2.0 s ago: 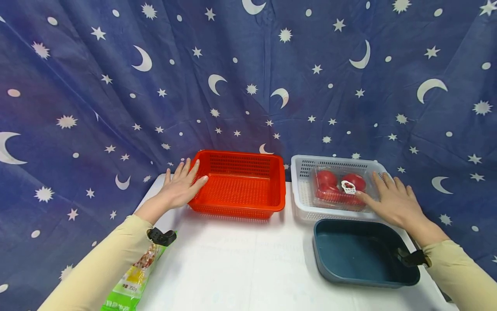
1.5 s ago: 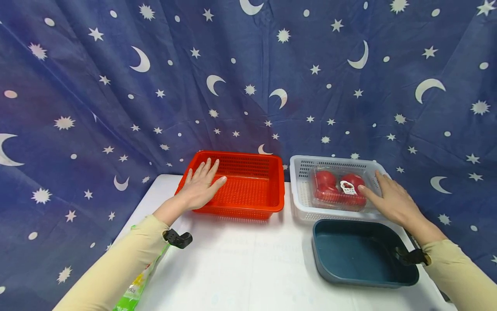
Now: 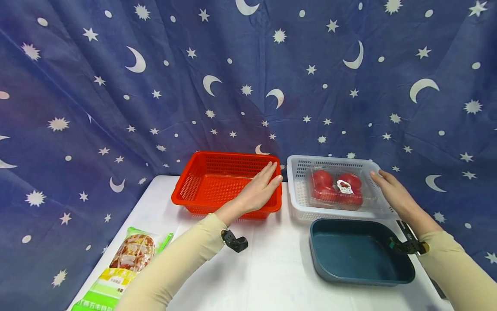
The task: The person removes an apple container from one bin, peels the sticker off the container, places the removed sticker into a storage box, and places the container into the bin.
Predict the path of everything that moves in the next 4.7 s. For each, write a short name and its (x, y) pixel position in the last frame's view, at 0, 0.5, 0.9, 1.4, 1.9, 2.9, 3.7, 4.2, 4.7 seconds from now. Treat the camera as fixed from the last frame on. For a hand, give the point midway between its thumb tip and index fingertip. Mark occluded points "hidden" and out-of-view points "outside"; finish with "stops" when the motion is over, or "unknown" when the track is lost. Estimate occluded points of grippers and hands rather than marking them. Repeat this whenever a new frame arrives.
white sticker with fruit picture: (345, 187) (345, 187) (345, 187) (345, 187) (345, 187) (345, 187) (345, 186) (339, 183) (336, 181)
left hand: (279, 169) (297, 170) (305, 170) (309, 170) (308, 171) (308, 201) (303, 205) stops
right hand: (377, 172) (377, 170) (377, 172) (374, 173) (371, 176) (364, 188) (361, 188) (359, 183) (354, 180)

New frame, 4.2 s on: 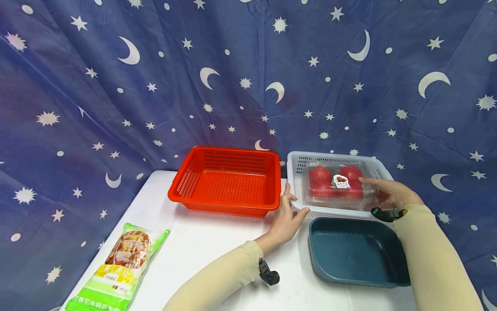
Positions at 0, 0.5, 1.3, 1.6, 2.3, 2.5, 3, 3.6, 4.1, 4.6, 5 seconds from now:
clear plastic container of red apples: (335, 184) (334, 183) (335, 178) (341, 171) (345, 162) (343, 161) (334, 161) (324, 162) (325, 165) (327, 169) (326, 176)
white sticker with fruit picture: (341, 181) (338, 179) (339, 175) (346, 169) (350, 160) (349, 159) (340, 158) (330, 160) (332, 163) (335, 168) (334, 175)
left hand: (301, 204) (301, 205) (301, 205) (301, 205) (302, 205) (302, 205) (301, 205) (302, 206) (302, 206) (300, 201) (286, 216)
right hand: (362, 181) (357, 178) (361, 175) (367, 171) (372, 164) (369, 162) (361, 160) (352, 160) (355, 163) (359, 167) (359, 172)

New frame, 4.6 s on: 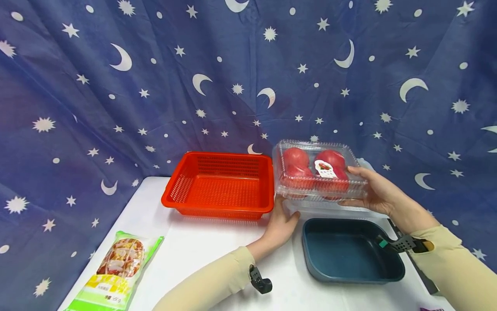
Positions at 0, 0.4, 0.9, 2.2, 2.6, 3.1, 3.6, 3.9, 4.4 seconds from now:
clear plastic container of red apples: (317, 170) (316, 176) (300, 190) (270, 225) (265, 231) (260, 239) (256, 249) (253, 254) (249, 257)
white sticker with fruit picture: (325, 169) (324, 176) (310, 190) (279, 226) (274, 232) (267, 243) (263, 252) (260, 259) (254, 262)
left hand: (293, 202) (279, 217) (243, 191) (226, 214) (223, 219) (217, 227) (213, 234) (212, 240) (212, 240)
right hand: (347, 167) (348, 173) (334, 182) (306, 210) (301, 217) (296, 225) (293, 236) (292, 244) (283, 252)

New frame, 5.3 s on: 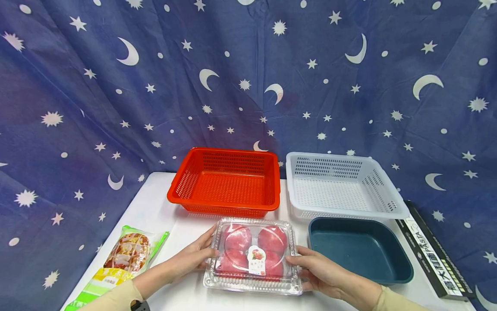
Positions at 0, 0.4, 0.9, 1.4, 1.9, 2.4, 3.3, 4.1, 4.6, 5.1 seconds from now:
left hand: (217, 237) (212, 237) (217, 247) (219, 256) stops
right hand: (285, 252) (283, 253) (285, 254) (291, 258) (271, 237) (254, 246) stops

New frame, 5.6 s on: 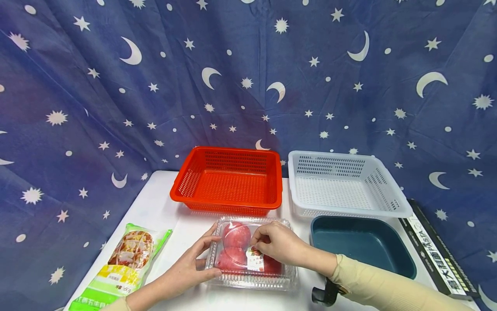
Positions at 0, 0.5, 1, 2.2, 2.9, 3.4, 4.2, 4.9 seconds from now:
white sticker with fruit picture: (255, 257) (255, 258) (255, 258) (318, 218) (339, 232) (339, 240) (340, 245) (340, 244)
right hand: (253, 246) (254, 247) (255, 247) (318, 210) (339, 225) (341, 233) (342, 237) (342, 237)

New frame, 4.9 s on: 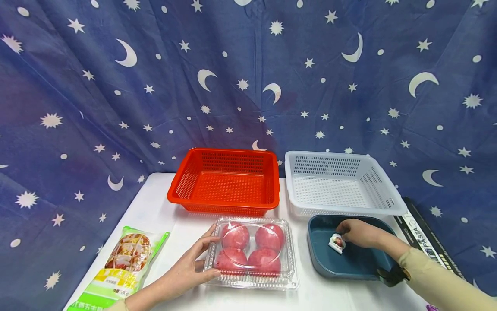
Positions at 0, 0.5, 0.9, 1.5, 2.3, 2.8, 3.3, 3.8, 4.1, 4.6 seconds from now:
right hand: (339, 236) (341, 232) (335, 222) (317, 216) (292, 238) (289, 251) (290, 251) (288, 251) (287, 252) (283, 252)

